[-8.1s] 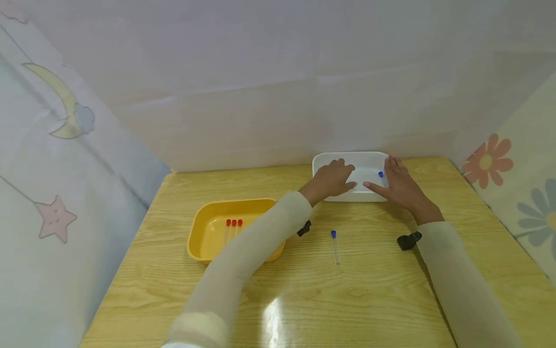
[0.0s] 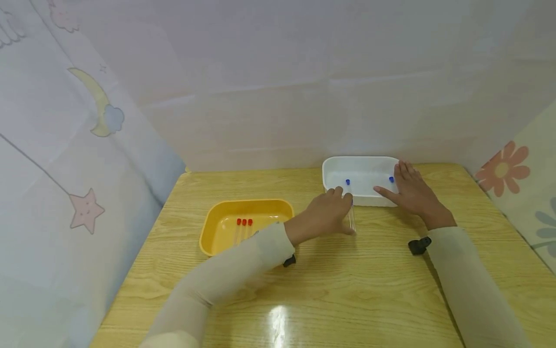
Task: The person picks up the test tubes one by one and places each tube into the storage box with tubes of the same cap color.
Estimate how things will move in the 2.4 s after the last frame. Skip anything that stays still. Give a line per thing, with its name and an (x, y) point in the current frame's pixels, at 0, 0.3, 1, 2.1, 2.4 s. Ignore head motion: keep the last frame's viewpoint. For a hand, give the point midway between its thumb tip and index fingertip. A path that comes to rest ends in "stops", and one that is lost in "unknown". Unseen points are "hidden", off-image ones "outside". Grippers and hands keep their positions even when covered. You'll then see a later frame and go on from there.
clear test tube with blue cap: (352, 216) (351, 209) (351, 199) (352, 188) (353, 186)
left hand: (357, 221) (357, 213) (358, 203) (360, 189) (360, 186)

